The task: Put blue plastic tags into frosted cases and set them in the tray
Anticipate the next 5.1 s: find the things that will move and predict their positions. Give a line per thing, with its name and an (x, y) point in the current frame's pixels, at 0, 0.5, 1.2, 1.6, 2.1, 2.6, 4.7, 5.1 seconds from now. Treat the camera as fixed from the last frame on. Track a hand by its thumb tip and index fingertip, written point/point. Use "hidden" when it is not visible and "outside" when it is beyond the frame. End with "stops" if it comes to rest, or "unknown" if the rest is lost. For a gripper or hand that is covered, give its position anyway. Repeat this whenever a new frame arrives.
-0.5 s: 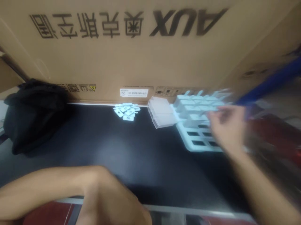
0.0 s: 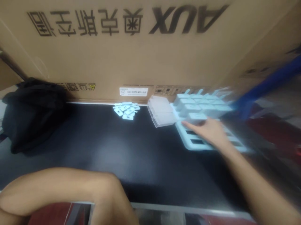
frosted plastic case: (197, 121) (196, 121) (161, 132) (152, 138) (152, 140) (150, 146) hidden hidden
blue slotted lid: (198, 116) (198, 115) (156, 126) (146, 134) (147, 136) (144, 140) hidden hidden
blue plastic stick tag: hidden hidden (151, 121) (124, 104) (122, 104) hidden hidden hidden
right hand: (183, 122)/(198, 129) (182, 122)/(199, 130) (157, 136)/(162, 128) (150, 143)/(155, 137) (150, 146)/(155, 140) (149, 153)/(151, 144) unknown

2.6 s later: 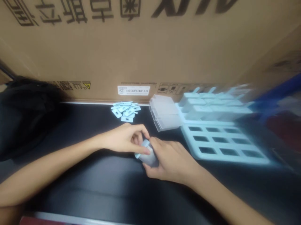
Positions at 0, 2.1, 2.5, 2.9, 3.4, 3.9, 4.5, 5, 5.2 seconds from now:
frosted plastic case: hidden hidden (234, 117) (232, 117) (243, 114) (190, 131) (160, 151) stops
blue slotted lid: hidden hidden (239, 111) (237, 110) (251, 106) (187, 119) (150, 144) (148, 148) (148, 147)
blue plastic stick tag: hidden hidden hidden hidden hidden (179, 110) (118, 107) (122, 104) (119, 103)
left hand: (151, 154)/(148, 141) (128, 127)/(129, 128) (128, 128)/(128, 128) (127, 128)/(127, 129) (127, 128)/(127, 130) (139, 133)/(139, 127) (122, 106)/(122, 107) (117, 104)/(119, 103) (114, 104)/(116, 103)

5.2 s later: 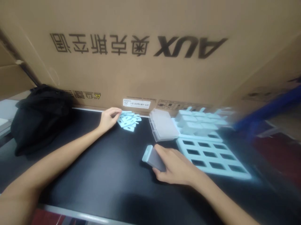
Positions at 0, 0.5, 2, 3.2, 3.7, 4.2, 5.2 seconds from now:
frosted plastic case: (156, 159) (155, 159) (154, 154) (174, 121) (162, 111) (159, 112) (162, 113)
blue slotted lid: (147, 154) (146, 153) (107, 115) hidden hidden hidden hidden
left hand: (120, 113)/(122, 113) (115, 113)/(117, 113) (111, 121)/(106, 115) (109, 118)/(113, 114) (109, 118)/(112, 115) (108, 118)/(112, 116) (107, 117)/(106, 117)
right hand: (157, 168)/(160, 160) (156, 168)/(159, 160) (150, 158)/(155, 149) (171, 125)/(170, 114) (160, 113)/(160, 106) (164, 112)/(163, 106) (194, 133)/(204, 142)

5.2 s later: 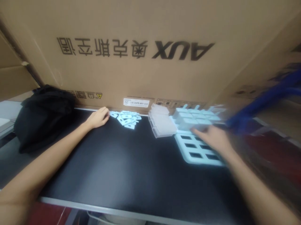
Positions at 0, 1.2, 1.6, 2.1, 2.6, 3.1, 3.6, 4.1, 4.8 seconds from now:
frosted plastic case: (201, 127) (150, 150) (148, 151) (147, 152) (146, 153) (146, 157) (145, 157) (155, 137) (166, 114)
blue slotted lid: (204, 121) (144, 143) (142, 145) (141, 146) (140, 146) (139, 151) (118, 115) (117, 118) hidden
blue plastic stick tag: hidden (122, 110) (116, 113) (117, 113) (119, 114) hidden hidden hidden hidden
left hand: (108, 117)/(108, 116) (120, 109)/(119, 109) (113, 114)/(111, 113) (113, 115)/(116, 112) (119, 114)/(117, 113) (138, 164)/(150, 149) (121, 120)/(118, 113) (118, 126)/(118, 120) (116, 125)/(116, 125)
right hand: (191, 129)/(200, 137) (149, 156)/(155, 150) (148, 159)/(153, 153) (146, 160)/(152, 154) (144, 161)/(151, 154) (145, 165)/(147, 154) (146, 166)/(151, 159) unknown

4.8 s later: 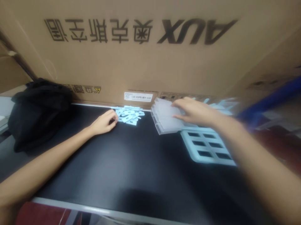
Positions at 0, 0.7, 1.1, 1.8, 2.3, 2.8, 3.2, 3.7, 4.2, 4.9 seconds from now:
frosted plastic case: hidden (191, 118) (193, 119) (196, 120) (161, 145) (153, 149) (152, 150) (155, 147) (153, 146) (170, 116)
blue slotted lid: hidden hidden (198, 115) (202, 113) (158, 136) (148, 141) (147, 142) (127, 114) (127, 118) hidden
blue plastic stick tag: hidden hidden hidden hidden (154, 126) (125, 110) hidden hidden hidden hidden
left hand: (116, 122)/(116, 122) (115, 123)/(116, 123) (115, 123)/(116, 124) (118, 127)/(120, 129) (159, 130)/(156, 126) (125, 109)/(126, 106) (146, 132)/(148, 126) (132, 111)/(131, 116) (132, 118)/(132, 115) (143, 143)/(142, 144)
right hand: (173, 114)/(171, 108) (200, 114)/(207, 111) (185, 122)/(195, 130) (188, 120)/(203, 121) (158, 149)/(165, 142) (151, 155)/(158, 149) (152, 156)/(156, 149) (154, 155)/(159, 147) (153, 152)/(159, 147) (181, 125)/(176, 113)

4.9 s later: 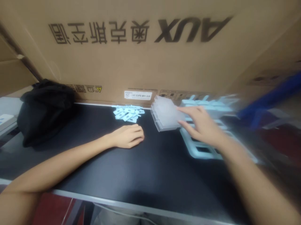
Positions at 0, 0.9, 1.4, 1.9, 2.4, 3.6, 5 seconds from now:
frosted plastic case: hidden hidden (221, 114) (193, 125) (155, 140) (150, 148) (145, 151)
blue slotted lid: hidden hidden (223, 109) (192, 119) (151, 132) (143, 140) (129, 109)
left hand: (142, 139)/(142, 141) (141, 140)/(142, 140) (141, 140)/(141, 140) (141, 138)/(141, 139) (152, 124)/(147, 121) (143, 150)/(149, 133) (133, 114)/(134, 105)
right hand: (180, 121)/(174, 109) (208, 106)/(214, 97) (207, 115)/(215, 119) unknown

